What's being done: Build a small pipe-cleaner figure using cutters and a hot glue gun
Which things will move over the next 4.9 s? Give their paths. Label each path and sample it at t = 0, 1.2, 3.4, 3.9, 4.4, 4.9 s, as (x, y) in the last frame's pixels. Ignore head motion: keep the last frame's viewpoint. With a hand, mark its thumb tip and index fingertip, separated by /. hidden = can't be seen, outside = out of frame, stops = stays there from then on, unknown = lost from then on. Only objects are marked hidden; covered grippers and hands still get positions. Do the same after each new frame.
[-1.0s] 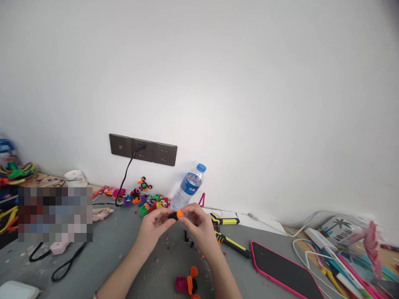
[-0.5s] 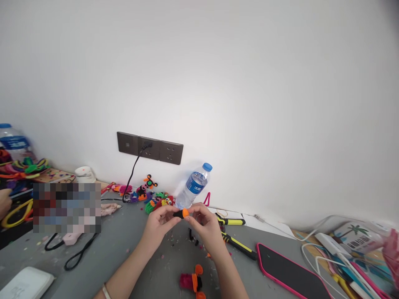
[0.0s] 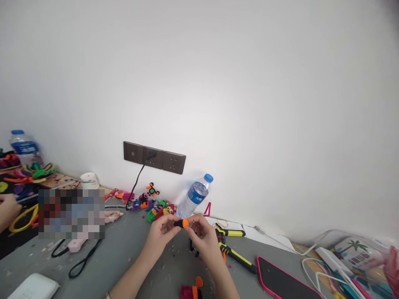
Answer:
translucent glue stick: hidden hidden hidden hidden (127, 175) (149, 199)
right hand: (187, 226)/(187, 224) (192, 220)/(190, 210) (124, 205)/(126, 203) (126, 206)/(125, 205) (140, 190)/(139, 190) (175, 202)/(172, 205)

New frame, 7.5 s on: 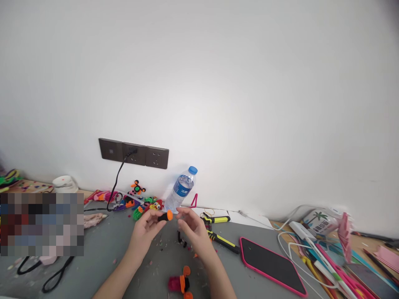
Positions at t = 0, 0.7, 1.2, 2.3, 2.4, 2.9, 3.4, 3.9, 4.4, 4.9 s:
black and orange pipe-cleaner roll: (166, 216) (153, 207) (162, 220) (152, 228) (151, 228) (154, 227) (161, 233) (164, 230) (172, 224) (166, 215)
left hand: (166, 221)/(162, 218) (157, 212)/(154, 207) (170, 223)/(169, 220) (170, 227)/(163, 232) (169, 226)/(162, 230) (171, 224)/(168, 224) (167, 239)/(169, 228) (170, 239)/(171, 229) (169, 223)/(169, 228) (164, 215)/(167, 219)
right hand: (180, 218)/(177, 212) (201, 208)/(197, 211) (172, 224)/(173, 224) (169, 229)/(171, 229) (168, 228)/(171, 230) (178, 214)/(175, 219) (162, 237)/(161, 230) (169, 232)/(168, 229) (176, 222)/(176, 223) (187, 212)/(177, 209)

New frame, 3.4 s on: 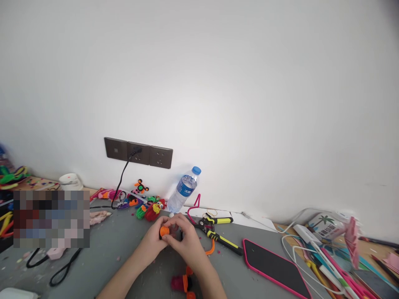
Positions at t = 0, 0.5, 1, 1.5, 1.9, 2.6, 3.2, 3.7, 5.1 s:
black and orange pipe-cleaner roll: (164, 232) (167, 229) (176, 223) (170, 214) (171, 218) (172, 222) (172, 223) (173, 223) (168, 214)
left hand: (170, 238)/(173, 227) (173, 238)/(175, 228) (173, 222)/(172, 227) (167, 214)/(171, 218) (167, 213)/(170, 225) (168, 216)/(173, 224) (169, 217)/(172, 220) (172, 219)/(173, 220) (164, 213)/(167, 216)
right hand: (166, 236)/(164, 229) (172, 231)/(171, 229) (180, 221)/(180, 222) (191, 212)/(180, 208) (185, 215)/(180, 210) (176, 225)/(174, 221) (175, 226)/(173, 220) (176, 226)/(173, 220) (186, 214)/(183, 226)

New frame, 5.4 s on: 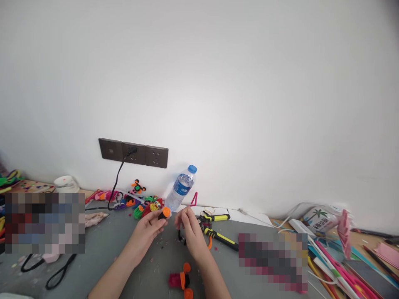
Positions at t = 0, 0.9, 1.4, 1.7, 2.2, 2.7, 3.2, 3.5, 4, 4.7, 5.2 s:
black and orange pipe-cleaner roll: (165, 214) (167, 216) (166, 215) (165, 215) (168, 217) (167, 220) (170, 220) (169, 218) (169, 220) (171, 223) (165, 218)
left hand: (166, 217)/(165, 211) (170, 220)/(171, 218) (169, 219)/(169, 215) (167, 218)/(168, 213) (168, 219)/(168, 213) (167, 221)/(168, 213) (168, 222)/(171, 214) (168, 222)/(170, 214) (169, 224)/(171, 217) (172, 226)/(167, 228) (166, 222)/(163, 218)
right hand: (184, 213)/(179, 224) (178, 217)/(175, 227) (176, 217)/(175, 224) (177, 214)/(173, 220) (174, 220)/(170, 211) (174, 221)/(170, 217) (177, 216)/(171, 216) (175, 218)/(172, 214) (173, 221)/(172, 215) (173, 222)/(170, 222) (185, 213)/(181, 226)

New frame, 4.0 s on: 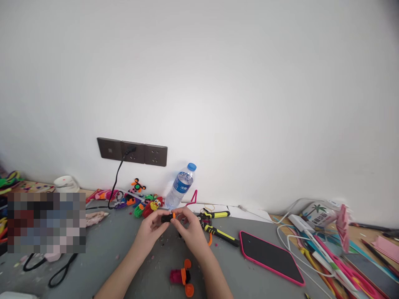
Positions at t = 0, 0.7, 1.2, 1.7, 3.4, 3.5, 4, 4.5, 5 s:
black and orange pipe-cleaner roll: (169, 218) (171, 221) (166, 216) (168, 220) (161, 211) (158, 208) (153, 208) stops
pink hot glue gun: (68, 233) (68, 233) (68, 233) (68, 233) (184, 209) (195, 216) (180, 222) stops
left hand: (170, 222)/(171, 215) (172, 224)/(167, 225) (167, 220)/(164, 216) (171, 222)/(168, 218) (164, 213)/(162, 206) (164, 213)/(161, 206) (157, 210)/(153, 207) stops
right hand: (174, 219)/(172, 213) (174, 219)/(170, 220) (185, 210)/(181, 224) (93, 242)/(77, 231) (160, 230)/(155, 244) (175, 233)/(169, 244) (175, 230)/(166, 230) (176, 231)/(165, 237) (175, 232)/(164, 238)

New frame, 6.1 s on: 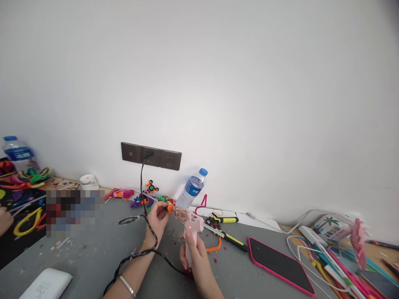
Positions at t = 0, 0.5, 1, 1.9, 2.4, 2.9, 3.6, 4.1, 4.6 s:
black and orange pipe-cleaner roll: (169, 208) (169, 208) (169, 207) (169, 206) (173, 209) (174, 211) (175, 210) (179, 214) (182, 215)
pink hot glue gun: (192, 223) (190, 225) (192, 225) (198, 224) (146, 231) (92, 238) (93, 239) (93, 239) hidden
magenta pipe-cleaner figure with orange ears: (188, 277) (188, 277) (188, 277) (188, 277) (188, 277) (188, 277) (193, 272) (195, 234) (203, 208)
left hand: (171, 211)/(167, 207) (171, 211)/(167, 207) (171, 209)/(166, 206) (172, 209)/(167, 205) (176, 212)/(173, 207) (177, 215)/(175, 210) (179, 215)/(176, 211) (182, 218)/(180, 213) (183, 218)/(182, 213)
right hand: (188, 230)/(180, 240) (186, 233)/(179, 243) (186, 232)/(180, 243) (195, 229)/(184, 229) unknown

